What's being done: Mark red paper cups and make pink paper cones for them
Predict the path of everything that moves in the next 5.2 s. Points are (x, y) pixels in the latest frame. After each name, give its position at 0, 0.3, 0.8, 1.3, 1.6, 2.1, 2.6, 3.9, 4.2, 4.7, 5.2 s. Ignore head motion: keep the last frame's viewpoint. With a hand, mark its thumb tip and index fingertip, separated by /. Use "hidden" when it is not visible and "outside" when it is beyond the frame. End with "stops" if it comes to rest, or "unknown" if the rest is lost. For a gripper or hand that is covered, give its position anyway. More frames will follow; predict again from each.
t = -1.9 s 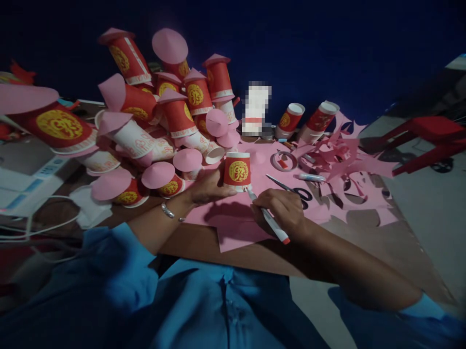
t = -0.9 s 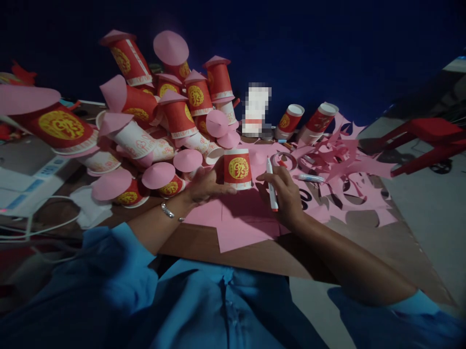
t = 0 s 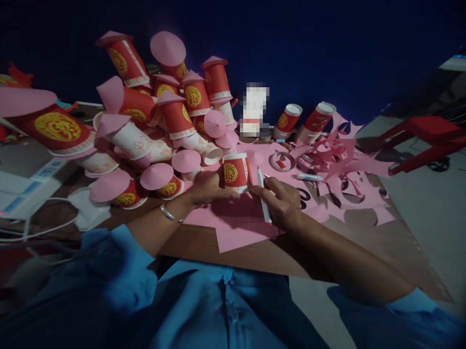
white marker with red end: (264, 196) (271, 215) (264, 218) (263, 218) (262, 217) (264, 219) (264, 216) (273, 181) (270, 187) (269, 192) (265, 196)
left hand: (241, 197)/(244, 169) (238, 191)/(240, 167) (238, 193)/(239, 172) (239, 194)/(240, 174) (240, 194)/(239, 175) (239, 194)/(238, 173) (239, 194)/(239, 174) (236, 193)/(237, 161) (236, 194)/(242, 163) stops
right hand: (258, 190)/(250, 187) (251, 209)/(247, 192) (249, 206)/(248, 205) (247, 206)/(249, 206) (247, 206)/(247, 206) (250, 207)/(249, 209) (249, 204)/(249, 205) (260, 182)/(258, 177) (260, 183)/(255, 184) (258, 186)/(258, 189) (253, 195)/(248, 185)

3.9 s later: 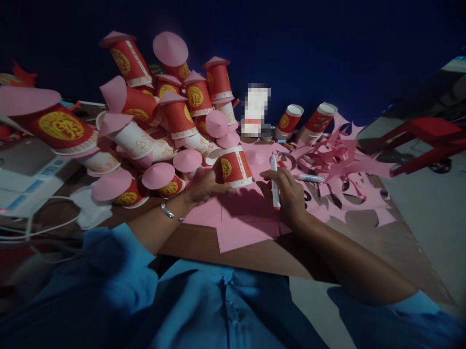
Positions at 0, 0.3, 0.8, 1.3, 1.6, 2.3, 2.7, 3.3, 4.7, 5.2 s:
white marker with red end: (275, 181) (271, 187) (270, 192) (267, 196) (264, 213) (265, 215) (266, 214) (266, 217) stops
left hand: (238, 193)/(238, 161) (237, 194)/(244, 163) (241, 194)/(240, 164) (244, 195)/(242, 165) (243, 195)/(239, 168) (243, 196)/(240, 170) (243, 196)/(240, 168) (243, 197)/(240, 169) (242, 196)/(238, 170) (243, 198)/(240, 175)
right hand: (261, 182)/(260, 178) (261, 184)/(256, 184) (259, 186)/(259, 189) (254, 195)/(250, 185) (253, 205)/(249, 200) (252, 204)/(251, 209) (254, 200)/(253, 207) (253, 206)/(251, 211) (249, 210)/(249, 215) (249, 206)/(248, 212)

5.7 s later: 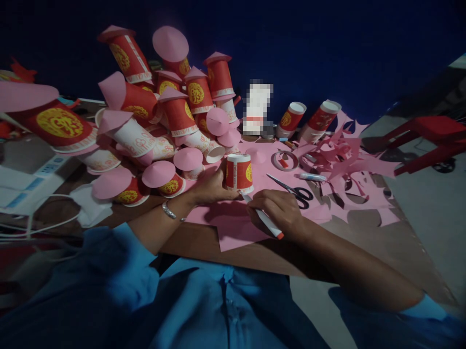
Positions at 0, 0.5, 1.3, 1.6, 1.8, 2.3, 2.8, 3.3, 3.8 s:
white marker with red end: (264, 217) (267, 217) (269, 189) (266, 193) (272, 207) (268, 214) stops
left hand: (243, 195)/(240, 172) (244, 195)/(239, 167) (239, 197)/(246, 163) (243, 196)/(245, 166) (242, 193)/(243, 166) (241, 194)/(242, 165) (242, 194)/(244, 172) (241, 194)/(243, 166) (242, 196)/(242, 169)
right hand: (250, 204)/(249, 210) (253, 206)/(252, 208) (258, 187)/(255, 185) (260, 193)/(251, 185) (256, 203)/(250, 191) (255, 205)/(254, 210) (257, 203)/(255, 206) (257, 207)/(254, 212) (255, 205)/(253, 210)

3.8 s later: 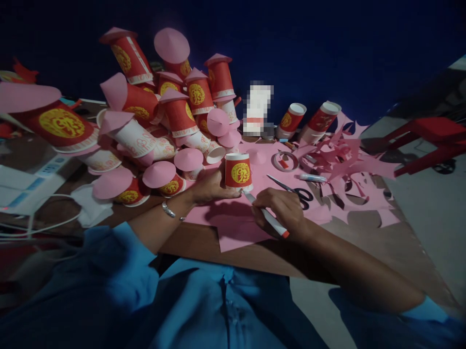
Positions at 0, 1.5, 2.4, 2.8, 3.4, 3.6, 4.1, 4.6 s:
white marker with red end: (267, 214) (270, 185) (269, 192) (267, 208) (269, 186) (268, 189) stops
right hand: (255, 206)/(253, 211) (258, 186)/(254, 183) (262, 192)/(253, 185) (250, 209)/(251, 194) (259, 188)/(253, 183) (258, 188)/(254, 187) (260, 191)/(252, 188) (261, 190)/(251, 188)

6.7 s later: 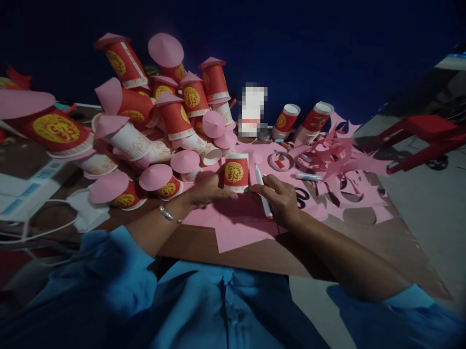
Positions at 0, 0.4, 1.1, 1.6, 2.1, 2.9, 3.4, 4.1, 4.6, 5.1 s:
white marker with red end: (263, 191) (264, 190) (264, 190) (262, 191) (265, 190) (266, 187) (263, 192) (274, 200) (273, 215) (265, 208)
left hand: (239, 198)/(244, 166) (236, 192)/(246, 165) (239, 192)/(243, 164) (238, 197)/(246, 167) (233, 191)/(244, 165) (232, 187)/(243, 165) (237, 194)/(244, 163) (236, 192)/(242, 166) (235, 196)/(239, 165) (231, 187)/(241, 159)
right hand: (257, 190)/(247, 188) (254, 190)/(249, 187) (256, 190)/(248, 186) (257, 190)/(247, 188) (256, 189)/(248, 185) (258, 186)/(250, 181) (255, 188)/(249, 188) (257, 198)/(252, 183) (255, 204)/(253, 206) (255, 197)/(249, 199)

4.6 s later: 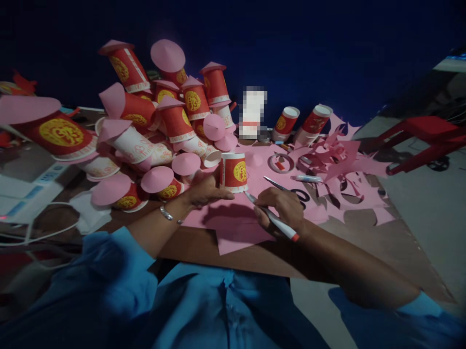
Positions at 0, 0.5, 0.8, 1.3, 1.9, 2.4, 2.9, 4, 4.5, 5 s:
red paper cup with gold emblem: (234, 173) (231, 167) (230, 162) (230, 163) (229, 164) (234, 168) (232, 167) (233, 171) stops
white marker with red end: (273, 217) (266, 210) (265, 219) (265, 215) (260, 196) (266, 187) (272, 201) (268, 215) stops
left hand: (235, 198)/(239, 167) (232, 189)/(241, 161) (224, 182)/(236, 155) (221, 183)/(237, 156) (231, 186)/(237, 153) (236, 191)/(240, 159) (237, 190)/(240, 163) (240, 195)/(241, 167) (240, 196)/(242, 167) (241, 196)/(240, 171)
right hand: (255, 206)/(253, 208) (256, 199)/(250, 201) (255, 203)/(245, 195) (254, 201)/(246, 192) (257, 190)/(248, 185) (256, 187)/(250, 182) (255, 200)/(252, 183) (253, 203)/(248, 204) (252, 201)/(249, 204) (250, 204)/(248, 209)

